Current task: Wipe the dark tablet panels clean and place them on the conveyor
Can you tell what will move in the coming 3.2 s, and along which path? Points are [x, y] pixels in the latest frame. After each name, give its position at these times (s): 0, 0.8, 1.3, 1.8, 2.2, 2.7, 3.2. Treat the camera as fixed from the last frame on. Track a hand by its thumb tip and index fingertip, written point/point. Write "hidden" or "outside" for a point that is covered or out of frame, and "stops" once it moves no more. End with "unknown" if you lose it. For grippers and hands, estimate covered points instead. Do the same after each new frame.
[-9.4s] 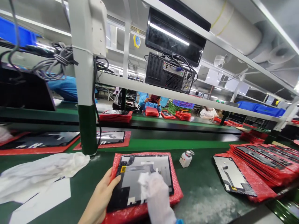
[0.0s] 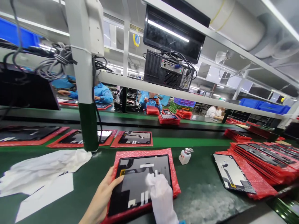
small white wiping cloth: [150, 181] [152, 161] [144, 164] [136, 168] [161, 157] [168, 177] [147, 155]
dark tablet panel on red sleeve: [140, 182] [139, 179] [154, 145] [157, 136] stops
dark tablet panel on red sleeve: hidden hidden [141, 172] [141, 172] [138, 178] [141, 176] [141, 173]
left hand: [124, 172]/[122, 160] [124, 171]/[119, 162] [143, 138]/[141, 134] [142, 126]/[142, 127] [114, 179]/[108, 188] [121, 170]/[116, 179] [120, 170]/[118, 164]
right hand: [149, 179]/[147, 181] [156, 161]/[151, 163] unknown

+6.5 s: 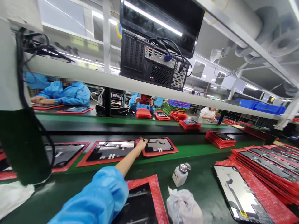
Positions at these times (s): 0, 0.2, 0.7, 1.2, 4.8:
small white wiping cloth: hidden [123, 212] [126, 207] outside hidden
dark tablet panel on red sleeve: [158, 146] [152, 149] stops
dark tablet panel on red sleeve: [136, 205] [136, 205] outside outside [166, 145]
left hand: [150, 134]/[149, 132] [130, 137]/[129, 138] outside outside [159, 133]/[157, 132]

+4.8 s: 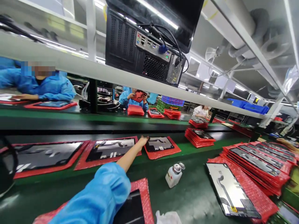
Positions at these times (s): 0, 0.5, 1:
dark tablet panel on red sleeve: [160, 144] [151, 151] [151, 151]
dark tablet panel on red sleeve: [128, 209] [128, 209] outside
left hand: [152, 132]/[150, 130] outside outside

